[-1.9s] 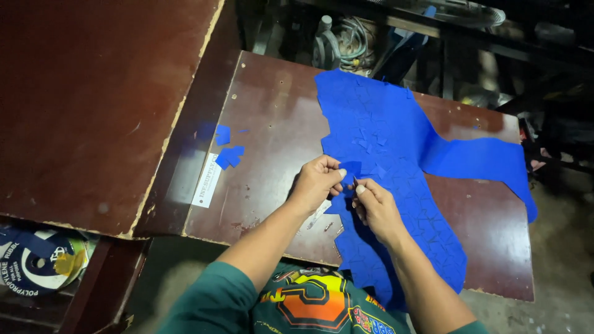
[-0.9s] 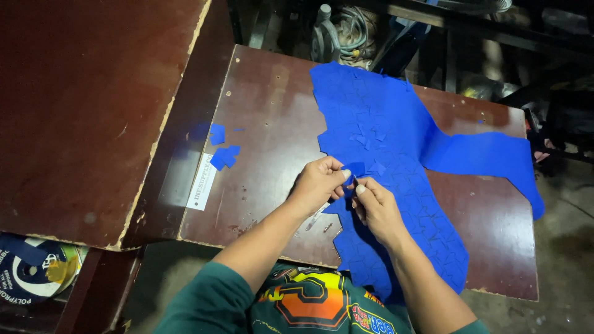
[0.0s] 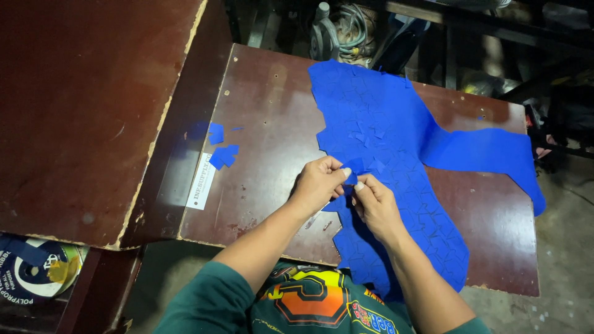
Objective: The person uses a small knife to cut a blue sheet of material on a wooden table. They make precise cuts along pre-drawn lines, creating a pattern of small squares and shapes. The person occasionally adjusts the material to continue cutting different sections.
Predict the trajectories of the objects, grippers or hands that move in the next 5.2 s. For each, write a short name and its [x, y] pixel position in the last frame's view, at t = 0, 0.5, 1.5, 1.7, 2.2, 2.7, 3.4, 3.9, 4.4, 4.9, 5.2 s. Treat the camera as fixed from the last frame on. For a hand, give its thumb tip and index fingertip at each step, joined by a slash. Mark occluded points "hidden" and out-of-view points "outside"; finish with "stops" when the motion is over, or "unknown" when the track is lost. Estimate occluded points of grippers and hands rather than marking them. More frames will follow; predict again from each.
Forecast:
small red-handled cutting tool: [358, 182] [358, 181] [368, 192] [357, 185] [357, 182] [356, 181] [357, 180] [357, 180] [363, 183] [369, 194] [371, 194]
left hand: [346, 172]/[346, 174] [346, 171]/[346, 173] [342, 168]/[339, 165] [342, 170]/[342, 166] [344, 171]/[344, 169] [346, 171]/[347, 170] [348, 175]/[348, 174] [349, 174]/[347, 174] [342, 170]/[343, 166] [343, 172]/[349, 160] [341, 167]/[343, 164]
right hand: [358, 186]/[347, 187] [361, 185]/[348, 186] [370, 184]/[357, 181] [360, 186]/[348, 187] [360, 182]/[347, 184] [359, 182]/[348, 188] [359, 181]/[349, 186] [360, 181]/[349, 187] [365, 181]/[353, 183] [371, 186]/[357, 183] [374, 187]/[362, 181]

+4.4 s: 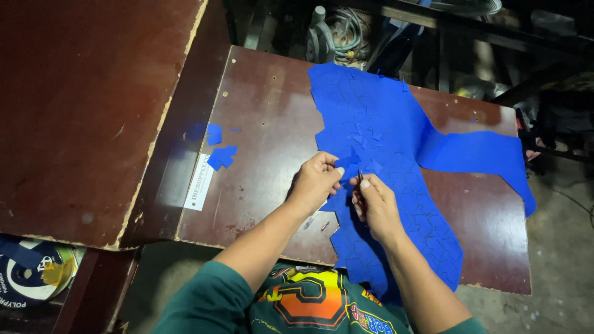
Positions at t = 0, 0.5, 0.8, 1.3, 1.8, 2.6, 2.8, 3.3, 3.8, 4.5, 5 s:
small red-handled cutting tool: [360, 184] [367, 194] [368, 194] [355, 184] [350, 184] [353, 186] [353, 185] stops
right hand: [363, 182]/[351, 183] [369, 187]/[354, 184] [371, 188]/[359, 181] [359, 185]/[345, 185] [354, 184]/[342, 188] [356, 185]/[344, 191] [354, 183]/[344, 193] [356, 185]/[346, 189] stops

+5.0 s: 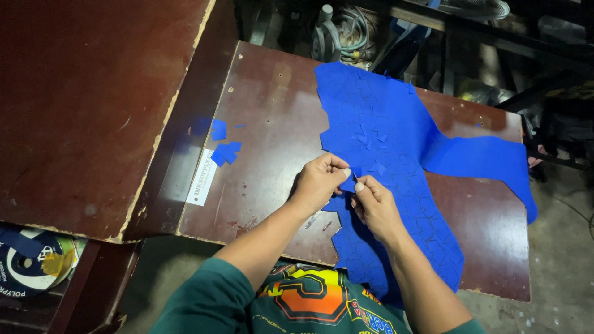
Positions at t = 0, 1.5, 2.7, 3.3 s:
small red-handled cutting tool: [356, 182] [357, 182] [374, 180] [374, 168]
small blue cut-out piece: [351, 179] [350, 185] hidden [242, 170]
left hand: [346, 173]/[347, 168] [348, 179]/[349, 174] [335, 167]/[335, 160] [335, 169]/[345, 150]
right hand: [359, 185]/[351, 191] [358, 184]/[349, 188] [361, 186]/[363, 179] [362, 172]/[373, 163]

